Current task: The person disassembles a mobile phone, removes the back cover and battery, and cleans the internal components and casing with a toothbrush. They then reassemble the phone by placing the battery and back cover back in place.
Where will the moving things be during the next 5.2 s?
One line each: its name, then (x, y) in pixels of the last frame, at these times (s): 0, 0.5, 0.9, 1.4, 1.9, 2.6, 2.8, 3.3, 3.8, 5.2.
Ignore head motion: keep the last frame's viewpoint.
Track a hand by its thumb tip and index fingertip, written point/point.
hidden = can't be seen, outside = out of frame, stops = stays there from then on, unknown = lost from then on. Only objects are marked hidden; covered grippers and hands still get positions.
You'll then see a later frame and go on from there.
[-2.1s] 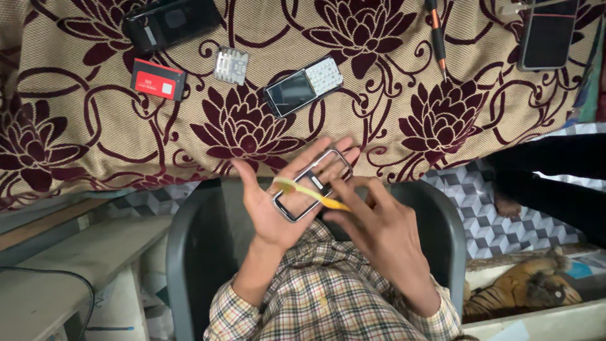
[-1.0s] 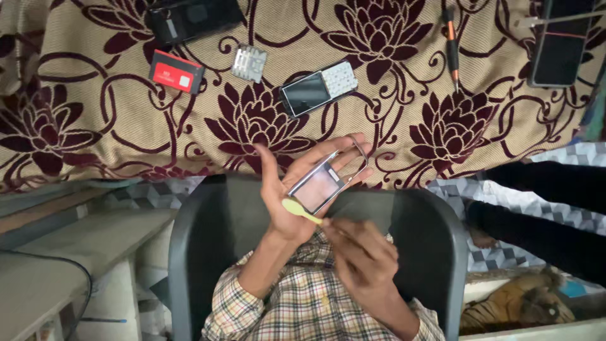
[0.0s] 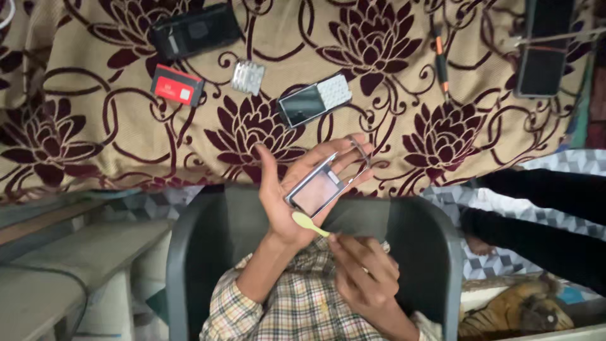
yellow toothbrush: (330, 237) (320, 217) (394, 178) (389, 181) (378, 177) (350, 174) (357, 171) (346, 187) (337, 191) (342, 192)
silver phone front frame: (328, 178) (324, 174) (285, 91) outside (278, 6) stops
small phone keypad: (248, 77) (248, 77) (248, 77) (254, 74) (259, 72) (315, 147) (313, 149) (323, 148) (316, 146) (321, 140)
left hand: (252, 144)/(348, 143) (251, 138)/(332, 117) (233, 61)/(286, 47) (314, 20)/outside (259, 94)/(261, 36) (284, 130)/(329, 121) (274, 131)/(331, 121) (270, 134)/(348, 125) (267, 141)/(329, 122) (298, 135)/(318, 118)
right hand: (348, 247)/(345, 230) (338, 225)/(329, 212) (399, 188)/(403, 178) (395, 191)/(397, 180) (384, 189)/(384, 178) (359, 189)/(354, 174) (362, 189)/(359, 175) (361, 202)/(357, 186) (345, 208)/(342, 195) (348, 204)/(346, 191)

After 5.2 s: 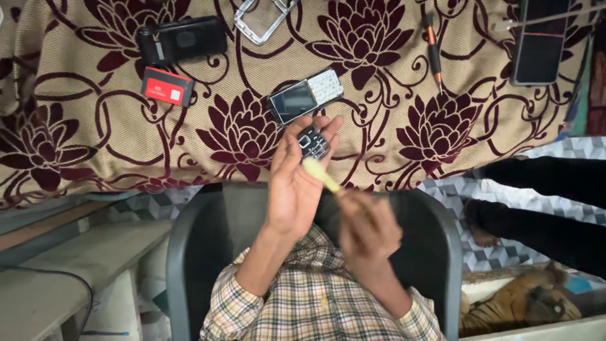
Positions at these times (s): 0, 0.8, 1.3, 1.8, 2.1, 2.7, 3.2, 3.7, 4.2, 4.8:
yellow toothbrush: (339, 192) (316, 220) (338, 197) (328, 204) (334, 208) (338, 207) (365, 191) (371, 183) stops
small phone keypad: (312, 144) (315, 177) (309, 175) (310, 175) (305, 173) (303, 171) (247, 96) (240, 68) stops
left hand: (291, 139)/(311, 120) (282, 144)/(335, 139) (272, 145)/(331, 142) (271, 143)/(332, 140) (265, 141)/(327, 138) (262, 140)/(321, 134) (255, 55)/(249, 59) (248, 64)/(246, 36) (245, 82)/(248, 59) (236, 72)/(237, 64)
right hand: (346, 205)/(342, 192) (319, 224)/(325, 195) (348, 208)/(342, 192) (339, 204)/(340, 198) (342, 207)/(346, 204) (343, 207)/(345, 202) (366, 196)/(371, 185) (372, 191)/(376, 176) (371, 190)/(374, 178) (367, 191)/(371, 178)

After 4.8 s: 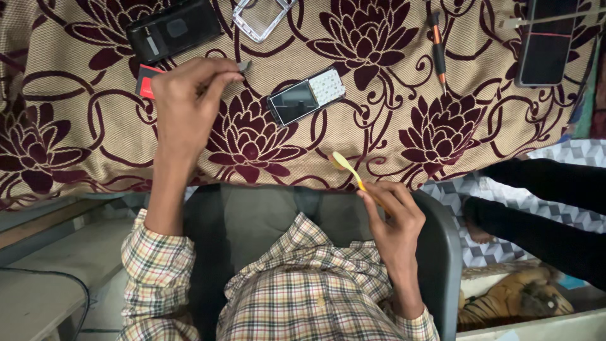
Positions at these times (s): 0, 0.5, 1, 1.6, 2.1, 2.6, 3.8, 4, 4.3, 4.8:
yellow toothbrush: (362, 186) (362, 186) (362, 185) (395, 140) (391, 86) (391, 86) (388, 79) stops
small phone keypad: (241, 67) (241, 70) (230, 70) (219, 69) stops
phone body with screen and white key panel: (306, 96) (306, 96) (306, 96) (303, 98) (294, 104) (298, 105) (304, 109) stops
black and orange screwdriver: (437, 49) (437, 49) (437, 49) (437, 49) (437, 49) (437, 49) (437, 49) (429, 47) (429, 50) (340, 79)
left hand: (232, 71)/(233, 64) (222, 84)/(237, 70) (223, 93)/(233, 82) (300, 127)/(276, 69) (292, 126)/(268, 70) (292, 129)/(259, 67) (297, 133)/(289, 89) (294, 134)/(284, 93) (296, 132)/(287, 96) (295, 135)/(290, 103)
right hand: (363, 193)/(366, 180) (363, 193)/(367, 180) (364, 193)/(367, 182) (393, 148)/(399, 136) (300, 119)/(279, 61) (302, 123)/(293, 69) (391, 88)/(397, 75) (427, 67)/(447, 51) (427, 79)/(445, 45) (362, 87)/(386, 49)

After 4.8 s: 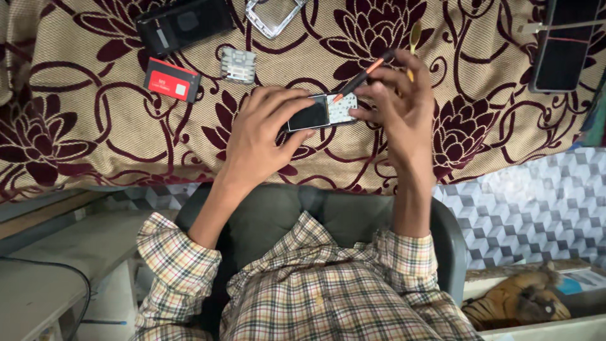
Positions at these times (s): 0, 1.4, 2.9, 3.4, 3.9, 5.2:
phone body with screen and white key panel: (320, 112) (312, 93) (320, 97) stops
black and orange screwdriver: (360, 78) (335, 48) (403, 53) (397, 60) (390, 56) (394, 56)
left hand: (311, 134)/(308, 101) (299, 118)/(299, 90) (309, 119)/(305, 95) stops
right hand: (381, 87)/(406, 49) outside/(421, 9) (378, 63)/(444, 31) (374, 65)/(436, 39) (371, 68)/(429, 35) (383, 62)/(433, 37)

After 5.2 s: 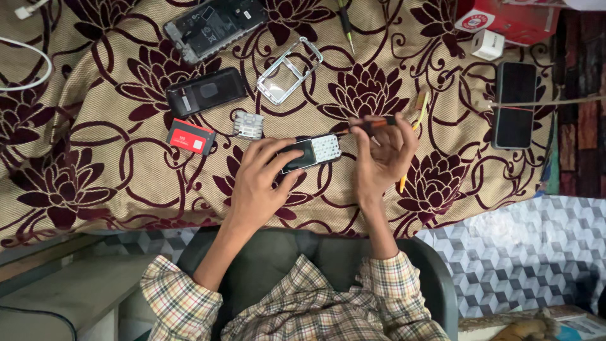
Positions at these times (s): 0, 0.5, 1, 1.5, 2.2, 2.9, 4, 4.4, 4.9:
black and orange screwdriver: (369, 125) (367, 124) (360, 122) (355, 118) (357, 110) (360, 114) (363, 110) (362, 110) (356, 114)
right hand: (361, 126)/(399, 110) (358, 130)/(397, 114) (348, 128)/(385, 107) (344, 122)/(367, 98) (354, 122)/(374, 91) (355, 122)/(376, 94) (360, 117)/(392, 85) (359, 116)/(391, 86) (357, 120)/(370, 85)

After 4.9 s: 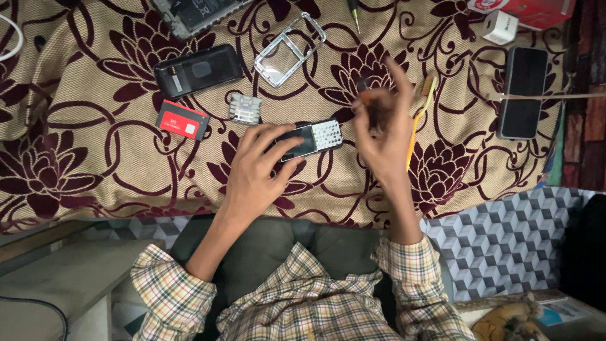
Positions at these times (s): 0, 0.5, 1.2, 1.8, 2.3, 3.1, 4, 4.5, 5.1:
black and orange screwdriver: (363, 100) (346, 119) (351, 116) (339, 119) (344, 131) (341, 126) (209, 73) (310, 54) (384, 120)
right hand: (360, 107)/(376, 69) (338, 121)/(341, 118) (344, 116)/(345, 109) (344, 120)/(346, 112) (351, 126)/(346, 112) (353, 123)/(352, 116) (201, 79)/(202, 70) (306, 85)/(293, 34) (367, 120)/(421, 107)

